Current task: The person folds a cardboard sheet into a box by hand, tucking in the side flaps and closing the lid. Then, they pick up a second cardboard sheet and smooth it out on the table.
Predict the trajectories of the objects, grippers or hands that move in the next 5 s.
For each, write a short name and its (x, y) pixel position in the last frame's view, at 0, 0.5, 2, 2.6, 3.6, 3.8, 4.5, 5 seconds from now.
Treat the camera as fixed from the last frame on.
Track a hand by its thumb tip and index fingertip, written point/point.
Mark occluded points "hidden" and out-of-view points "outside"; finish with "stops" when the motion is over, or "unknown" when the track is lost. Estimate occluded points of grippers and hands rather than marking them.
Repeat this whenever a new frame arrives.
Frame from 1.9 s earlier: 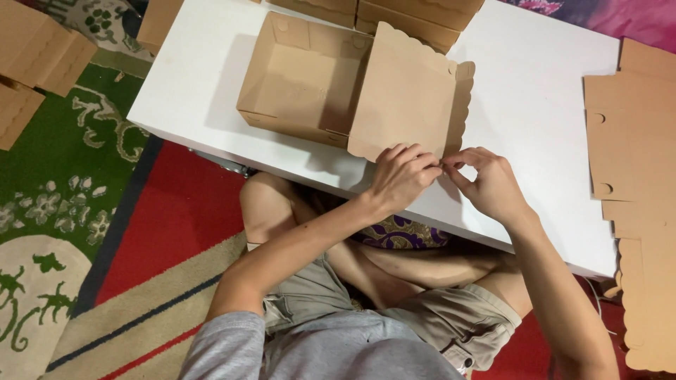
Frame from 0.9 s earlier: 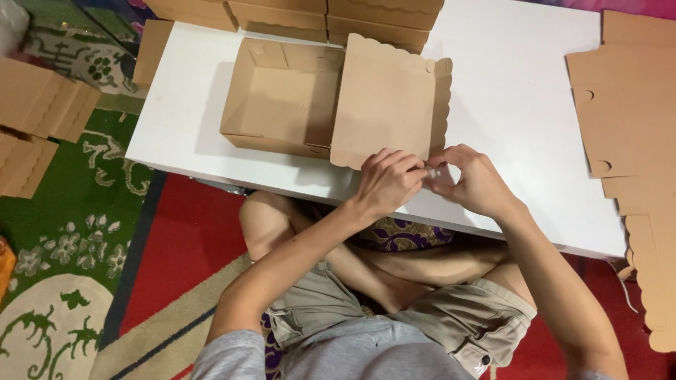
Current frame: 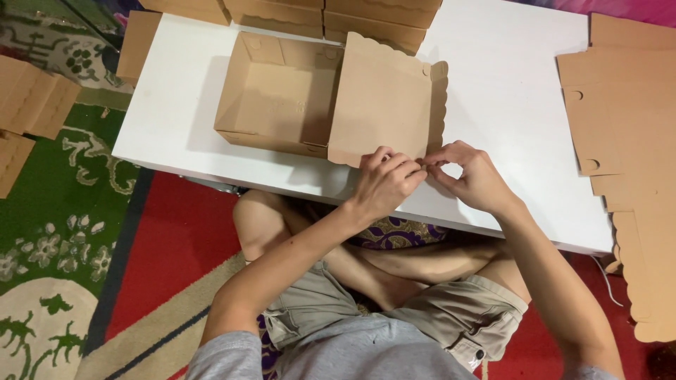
left hand: (421, 172)/(420, 175) (419, 170)/(421, 174) (416, 170)/(420, 171) (411, 174)/(420, 174) (415, 173)/(413, 175) (414, 172)/(414, 174) (403, 173)/(395, 176) (424, 131)/(414, 129)
right hand: (430, 172)/(423, 164) (430, 168)/(425, 164) (427, 175)/(425, 169) (429, 170)/(424, 164) (425, 173)/(423, 170) (424, 178)/(424, 174) (425, 185)/(428, 182) (449, 104)/(462, 92)

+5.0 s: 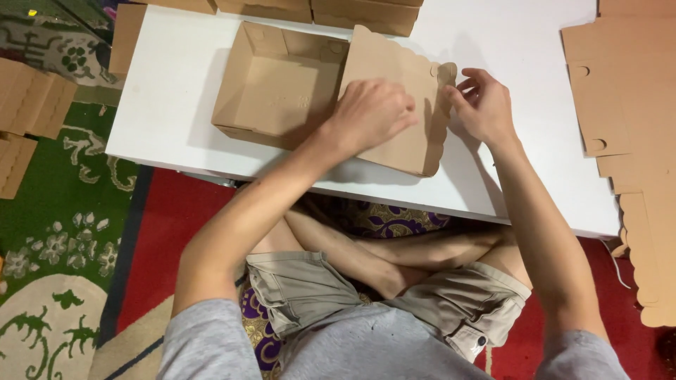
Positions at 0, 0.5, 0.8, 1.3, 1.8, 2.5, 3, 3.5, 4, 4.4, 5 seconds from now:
brown cardboard box with scalloped lid: (333, 93) (318, 103) (313, 103) (312, 100) (312, 100) (312, 99) (314, 98) (315, 97) (325, 99) (335, 111) (353, 108)
left hand: (421, 117)/(411, 115) (409, 63)/(423, 71) (425, 64)/(434, 63) (415, 55)/(439, 73) (424, 59)/(438, 67) (416, 56)/(440, 73) (427, 68)/(443, 71) (426, 71)/(428, 73) (436, 70)/(427, 78) (391, 57)/(382, 60) (346, 25)/(339, 35)
right hand: (449, 87)/(462, 74) (439, 83)/(431, 82) (433, 81)/(425, 77) (436, 76)/(431, 76) (439, 75)/(432, 74) (439, 71)/(434, 71) (442, 76)/(440, 72) (438, 74)/(435, 70) (445, 76)/(441, 74) (459, 70)/(458, 66) (487, 79)/(458, 49)

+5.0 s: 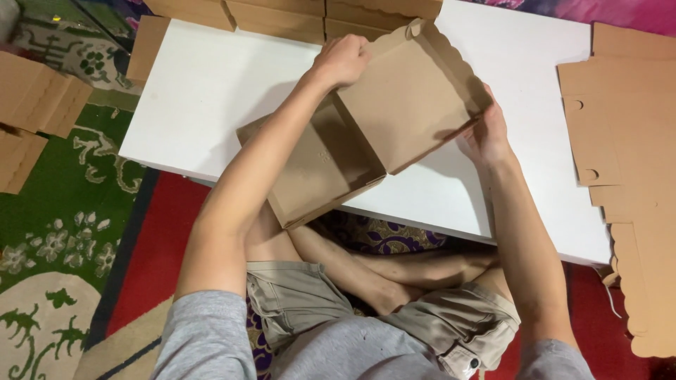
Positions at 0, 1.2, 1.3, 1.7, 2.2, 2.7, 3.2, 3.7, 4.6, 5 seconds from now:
brown cardboard box with scalloped lid: (362, 127) (386, 116) (382, 114) (388, 114) (397, 108) (404, 110) (405, 127) (403, 141) (401, 116) (403, 110)
left hand: (359, 50)/(353, 59) (319, 79)/(314, 74) (327, 71)/(334, 63) (339, 82)/(334, 58) (344, 91)/(341, 67) (350, 87)/(343, 59) (342, 98)/(350, 78) (335, 113)/(353, 94) (357, 158)/(342, 136) (356, 145)/(343, 136)
right hand: (490, 108)/(464, 78) (446, 94)/(452, 68) (445, 94)/(443, 68) (445, 99)/(452, 68) (465, 89)/(468, 62) (464, 95)/(458, 82) (471, 113)/(466, 104) (465, 122)/(460, 105) (462, 131)/(446, 101) (448, 125)/(444, 99)

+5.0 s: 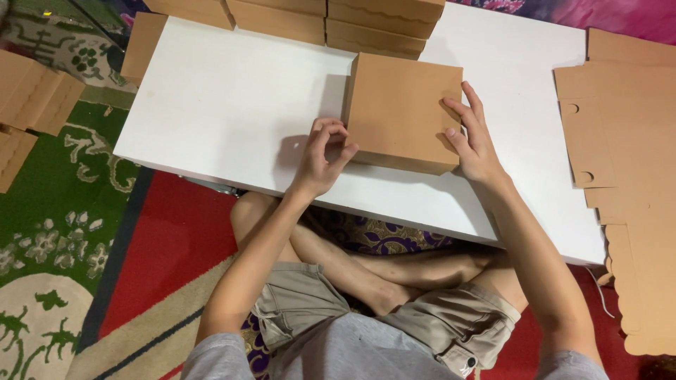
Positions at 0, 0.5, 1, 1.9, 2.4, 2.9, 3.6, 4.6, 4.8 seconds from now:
brown cardboard box with scalloped lid: (405, 112) (402, 107) (405, 105) (407, 104) (399, 94) (405, 89) (424, 66) outside outside
left hand: (357, 147)/(343, 137) (365, 84)/(359, 59) (358, 101)/(345, 62) (355, 96)/(347, 61) (343, 88)/(333, 61) (341, 95)/(338, 60) (366, 109)/(357, 66) outside outside
right hand: (449, 128)/(445, 101) (448, 96)/(461, 70) (451, 113)/(474, 71) (460, 102)/(456, 76) (446, 110)/(444, 74) (454, 114)/(461, 87) (471, 107)/(471, 74) outside outside

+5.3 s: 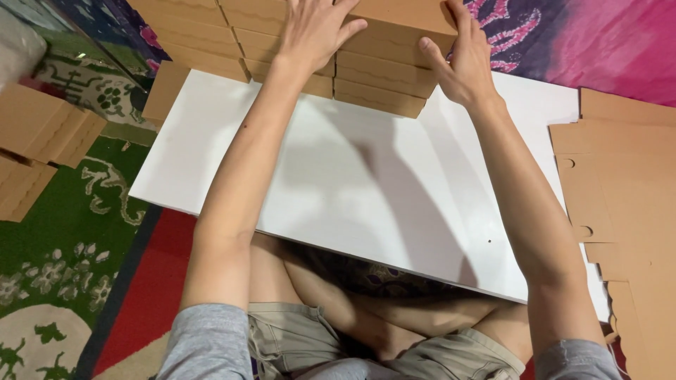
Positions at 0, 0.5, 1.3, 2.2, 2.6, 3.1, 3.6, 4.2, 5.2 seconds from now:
brown cardboard box with scalloped lid: (399, 19) (405, 24) (391, 32) (391, 32) hidden hidden hidden hidden hidden
flat die-cut cardboard sheet: (630, 241) (630, 241) (630, 241) (630, 241) outside outside outside (590, 231) (432, 190)
right hand: (425, 41)/(447, 3) (422, 53)/(463, 3) (438, 152)/(454, 132) (541, 182)/(556, 170) (560, 194)/(574, 200) (574, 206)/(569, 212) (571, 222)/(568, 222) (547, 187)/(541, 191) (592, 145)/(569, 113)

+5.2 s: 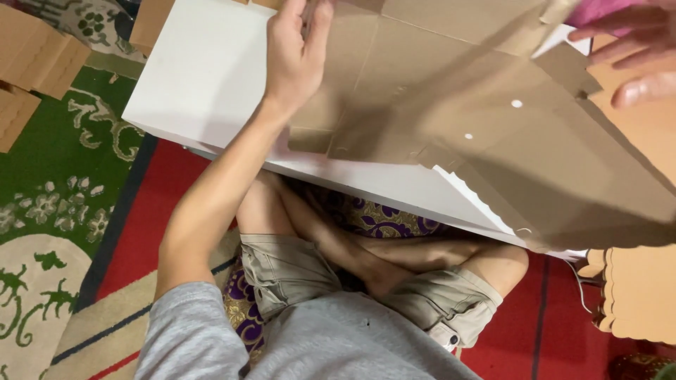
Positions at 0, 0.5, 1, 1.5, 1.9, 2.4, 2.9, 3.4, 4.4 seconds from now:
flat die-cut cardboard sheet: (481, 121) (403, 131) (420, 130) (426, 118) (430, 117) (433, 116) (436, 124) (408, 107) (397, 112)
left hand: (324, 2)/(325, 20) (289, 34)/(282, 49) (312, 67)/(306, 56) (364, 92)/(354, 60) (350, 88)/(337, 54) (361, 89)/(352, 57) (454, 162)/(460, 132) (431, 114)/(435, 94) (437, 101)/(443, 85)
right hand: (622, 103)/(602, 67) (516, 117)/(532, 85) (469, 134)/(480, 103) (439, 122)/(453, 92) (463, 123)/(483, 93) (535, 139)/(570, 142) (572, 150)/(604, 123) (474, 107)/(472, 75) (433, 110)/(453, 87)

